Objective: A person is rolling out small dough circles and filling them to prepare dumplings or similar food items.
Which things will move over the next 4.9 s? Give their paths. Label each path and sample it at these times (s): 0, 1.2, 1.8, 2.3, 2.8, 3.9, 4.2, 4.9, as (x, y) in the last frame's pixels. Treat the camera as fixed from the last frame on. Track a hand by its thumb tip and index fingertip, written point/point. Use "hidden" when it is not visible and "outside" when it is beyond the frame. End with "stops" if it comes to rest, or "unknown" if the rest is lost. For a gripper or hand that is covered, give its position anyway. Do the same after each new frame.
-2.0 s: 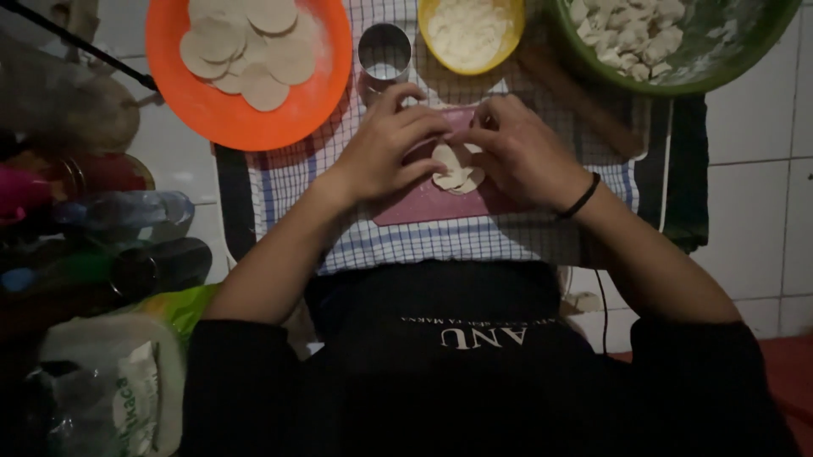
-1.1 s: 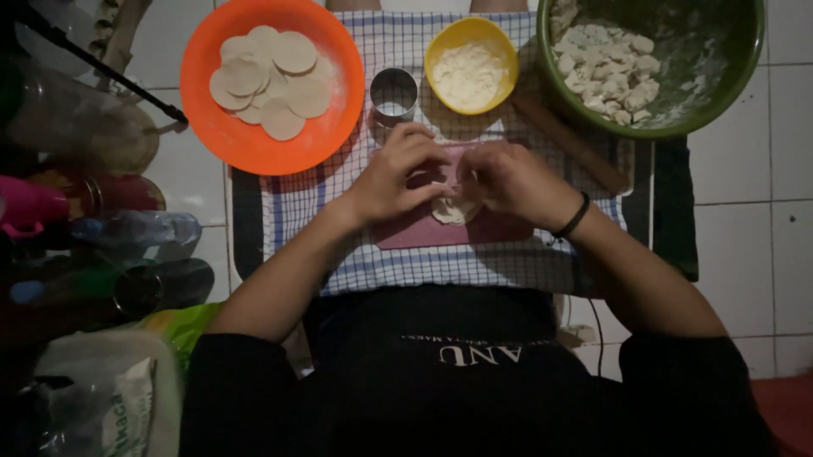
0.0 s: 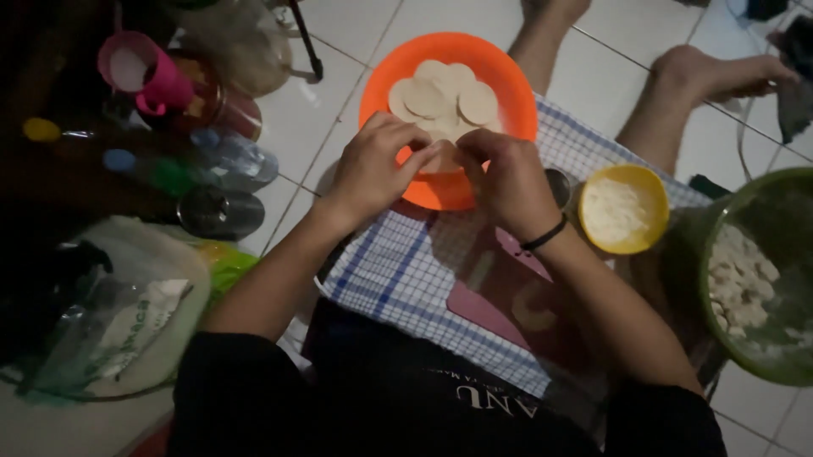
small wad of dough scraps: (530, 312) (530, 312) (530, 312) (530, 312) (530, 312) (548, 283) (543, 296) (547, 304)
left hand: (431, 153)/(430, 149) (539, 211)/(530, 206) (603, 238)/(588, 234) (610, 221)/(599, 219) (521, 294)/(523, 293) (545, 265)/(546, 263) (541, 272)/(544, 265) (548, 256)/(546, 250)
right hand: (462, 158)/(454, 146) (510, 278)/(514, 280) (542, 312)/(546, 318) (521, 341)/(512, 331) (527, 321)/(524, 319) (544, 297)/(546, 278) (534, 307)/(535, 287) (552, 309)/(545, 290)

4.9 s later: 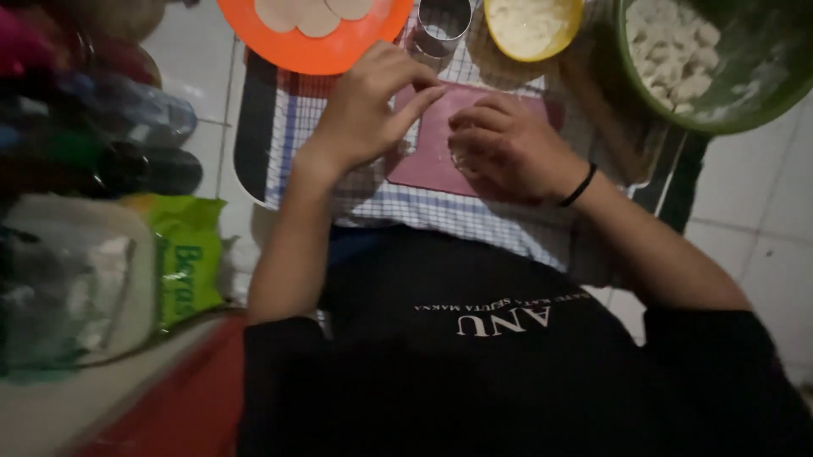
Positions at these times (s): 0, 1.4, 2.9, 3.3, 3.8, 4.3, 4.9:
small wad of dough scraps: (459, 157) (472, 146) (486, 91) (483, 96) (456, 124) hidden hidden
left hand: (437, 95)/(434, 87) (471, 160)/(475, 135) (487, 87)/(484, 101) (482, 88)/(486, 97) (457, 59)/(486, 72) (461, 55)/(490, 81) (467, 66)/(495, 88)
right hand: (466, 162)/(453, 142) (475, 197)/(475, 144) (501, 110)/(485, 79) (492, 106)/(475, 104) (481, 131)/(450, 105) (462, 141)/(461, 171) (461, 137)/(443, 128)

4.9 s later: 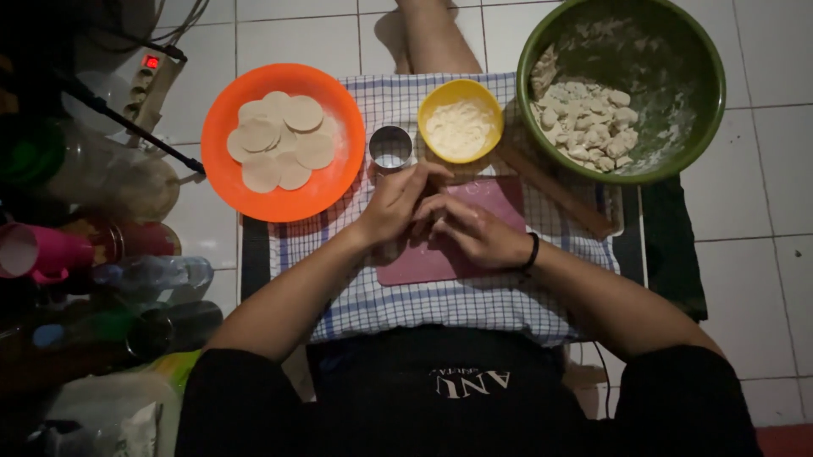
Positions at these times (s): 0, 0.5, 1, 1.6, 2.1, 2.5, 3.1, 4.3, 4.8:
small wad of dough scraps: hidden hidden (427, 233) (432, 237) (436, 239) (435, 237) (434, 234) (458, 197) (458, 197)
left hand: (422, 168)/(453, 177) (423, 163)/(450, 183) (425, 167)/(449, 185) (426, 167)/(448, 186) (424, 165)/(449, 184) (424, 162)/(449, 182) (424, 164)/(449, 185) (457, 185)/(461, 175) (537, 83)/(534, 69)
right hand: (437, 224)/(419, 221) (430, 234)/(407, 232) (428, 242)/(408, 222) (437, 235)/(421, 247) (439, 247)/(413, 232) (431, 241)/(425, 252) (429, 242)/(410, 233) (522, 121)/(560, 101) (563, 66)/(557, 49)

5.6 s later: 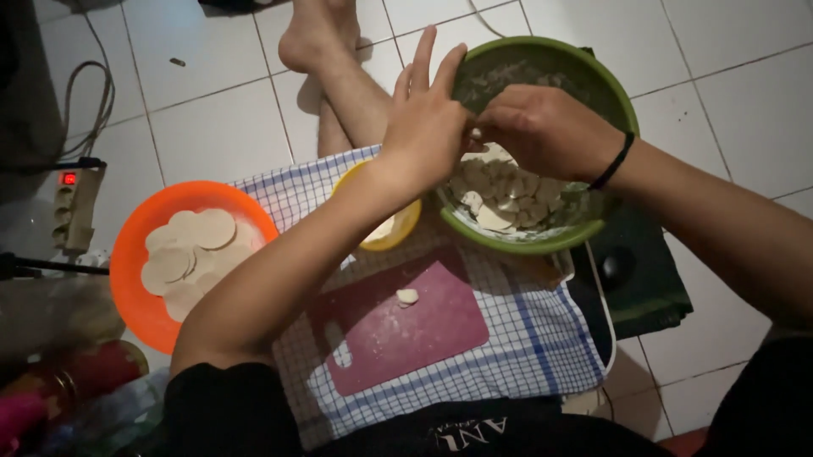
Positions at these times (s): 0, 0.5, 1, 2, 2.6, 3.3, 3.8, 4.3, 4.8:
small torn piece of dough: (479, 132) (491, 114) (504, 87) (473, 119) (481, 118) (505, 90) (529, 81) hidden hidden
large rough lump of dough: (473, 136) (472, 134) (473, 136) (467, 128) (470, 131) hidden hidden hidden (460, 156)
left hand: (476, 138)/(464, 125) (462, 135)/(464, 126) (474, 138)/(467, 126) (473, 118)/(463, 116) (481, 121)/(468, 119) (481, 130)/(467, 115) (465, 177)/(467, 144) (460, 142)/(460, 135) (426, 244)/(415, 248)
right hand: (485, 138)/(472, 131) (492, 123)/(485, 120) (499, 98)/(493, 90) (480, 125)/(476, 110) (487, 120)/(482, 110) (502, 97)/(492, 74) (508, 93)/(513, 87) (527, 112)/(502, 110) (493, 194)/(469, 191)

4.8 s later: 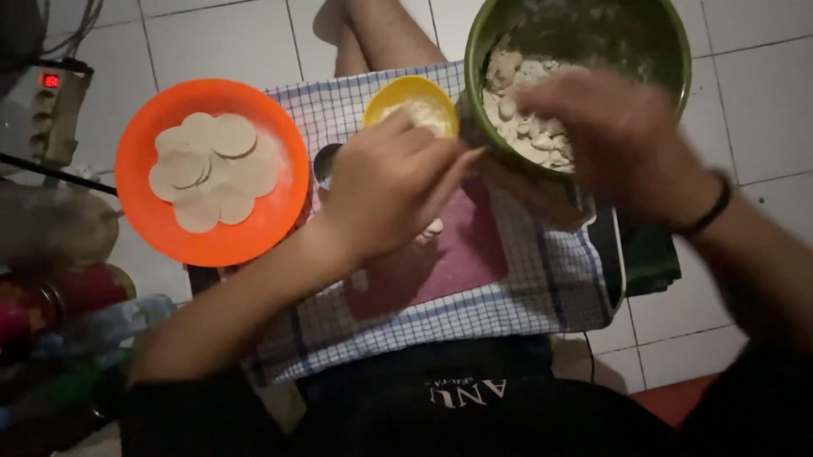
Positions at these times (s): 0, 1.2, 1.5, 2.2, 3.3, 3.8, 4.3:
small wad of dough scraps: (433, 226) (402, 223) (400, 228) hidden (401, 244) (411, 249) (411, 244)
left hand: (471, 152)/(455, 158) (377, 188)/(402, 201) (375, 189)/(402, 195) (385, 192)/(410, 206) stops
right hand: (543, 110)/(521, 100) (402, 233)/(388, 216) (409, 218)/(383, 219) (389, 242)/(375, 241) (410, 259)/(382, 230) (411, 257)/(392, 247) (405, 249)/(394, 254)

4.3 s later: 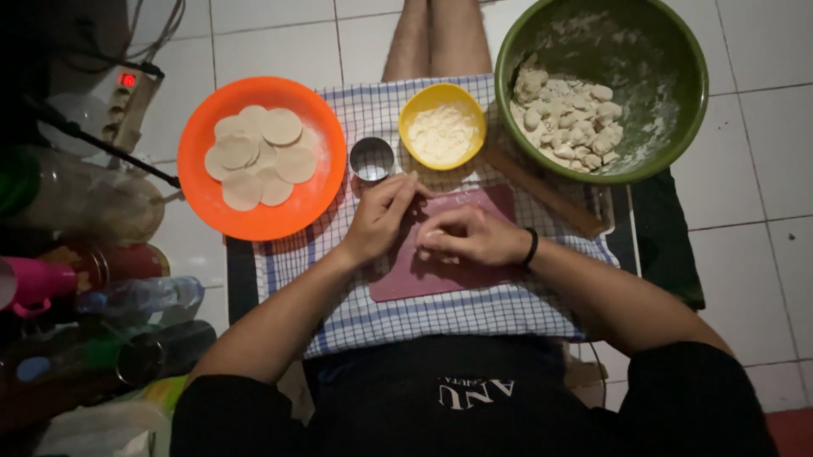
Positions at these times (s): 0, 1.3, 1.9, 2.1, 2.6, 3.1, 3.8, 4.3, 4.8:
right hand: (428, 240)/(416, 244) (429, 248)/(409, 220) (431, 259)/(414, 231) (430, 253)/(404, 218) (427, 239)/(423, 242) (436, 231)/(415, 225) (435, 227)/(419, 228) (430, 232)/(401, 225) (434, 237)/(413, 230)

